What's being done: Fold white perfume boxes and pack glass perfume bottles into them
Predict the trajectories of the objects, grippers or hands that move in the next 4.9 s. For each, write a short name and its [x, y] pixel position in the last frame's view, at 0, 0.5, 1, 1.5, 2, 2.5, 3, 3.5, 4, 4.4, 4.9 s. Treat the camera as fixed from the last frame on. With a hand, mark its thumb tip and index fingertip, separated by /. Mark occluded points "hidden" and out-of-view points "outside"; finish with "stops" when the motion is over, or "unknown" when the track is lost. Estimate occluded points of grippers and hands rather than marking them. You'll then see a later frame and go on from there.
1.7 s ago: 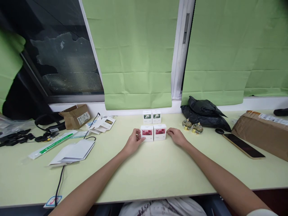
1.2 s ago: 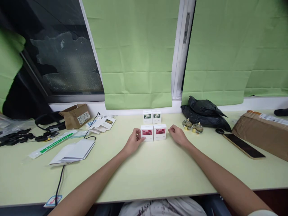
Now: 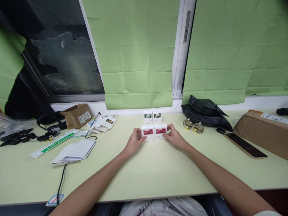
white perfume box with red picture: [148, 133] [148, 133] [148, 133] [147, 129] [148, 125] [149, 121] stops
white perfume box with red picture: [161, 132] [161, 132] [161, 132] [159, 128] [159, 124] [158, 120] stops
left hand: [146, 136]/[141, 133] [145, 136]/[142, 135] [145, 137]/[142, 135] [145, 135]/[142, 132] [146, 130]/[143, 127] [147, 126]/[145, 123] stops
right hand: [164, 134]/[166, 130] [165, 134]/[167, 133] [164, 134]/[167, 133] [164, 133]/[164, 130] [162, 130]/[161, 126] [161, 123]/[160, 122] [162, 125]/[161, 122] stops

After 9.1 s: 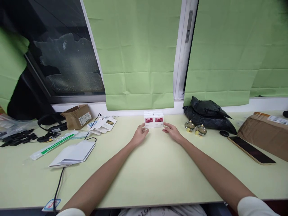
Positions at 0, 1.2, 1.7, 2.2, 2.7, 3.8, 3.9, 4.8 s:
left hand: [148, 129]/[146, 123] [148, 130]/[147, 126] [149, 131]/[148, 127] [148, 131]/[148, 127] [141, 136]/[142, 134] [130, 133]/[129, 132] [128, 132]/[128, 132] [129, 132]/[130, 132]
right hand: [164, 128]/[162, 123] [165, 127]/[163, 124] [169, 126]/[167, 125] [170, 126]/[169, 125] [167, 126]/[167, 126] [167, 125]/[167, 126] [166, 126]/[166, 126] [164, 132]/[162, 132]

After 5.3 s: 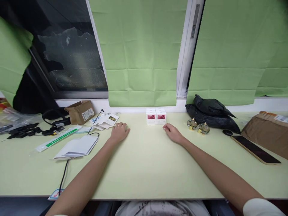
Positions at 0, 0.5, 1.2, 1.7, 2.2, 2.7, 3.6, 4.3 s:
white perfume carton with gold picture: [111, 119] [111, 120] [119, 125] [151, 134] [153, 134] [154, 133] [154, 130] [156, 133]
left hand: [129, 128]/[127, 126] [116, 128]/[111, 126] [131, 130]/[128, 130] [154, 138]/[156, 138] [147, 133]/[146, 134] [149, 132]/[151, 130] [150, 130]/[147, 128] [151, 133]/[152, 131]
right hand: [166, 129]/[164, 129] [166, 129]/[164, 128] [165, 129]/[164, 129] [165, 130]/[163, 130] [162, 131]/[161, 133] [160, 130]/[159, 129] [161, 131]/[159, 127] [159, 133]/[158, 128]

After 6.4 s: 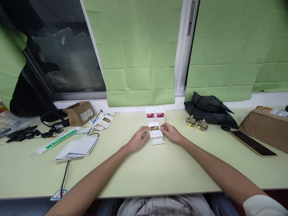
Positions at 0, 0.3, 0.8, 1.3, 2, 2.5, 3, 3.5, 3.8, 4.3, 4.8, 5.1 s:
right hand: [161, 129]/[161, 129] [162, 133]/[159, 128] [161, 141]/[157, 128] [159, 138]/[155, 129] [160, 138]/[155, 129] [160, 138]/[154, 129] [160, 137]/[154, 129] [161, 138]/[154, 130] [161, 138]/[153, 130] [161, 137]/[154, 128] [161, 138]/[155, 127] [158, 141]/[157, 125]

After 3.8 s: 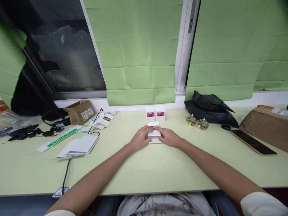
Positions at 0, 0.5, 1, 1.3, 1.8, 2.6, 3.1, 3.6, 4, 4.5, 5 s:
left hand: [148, 138]/[154, 132] [150, 137]/[155, 131] [151, 137]/[154, 130] [153, 138]/[154, 130] [153, 139]/[155, 130] [154, 142]/[154, 130] [153, 136]/[154, 130] [153, 135]/[154, 130] stops
right hand: [161, 136]/[154, 129] [161, 135]/[154, 127] [161, 136]/[155, 126] [158, 140]/[157, 124] [159, 140]/[156, 125] [160, 143]/[156, 124] [159, 137]/[157, 124] [159, 136]/[157, 125] [158, 135]/[158, 125] [159, 133]/[155, 130] [159, 132]/[155, 130]

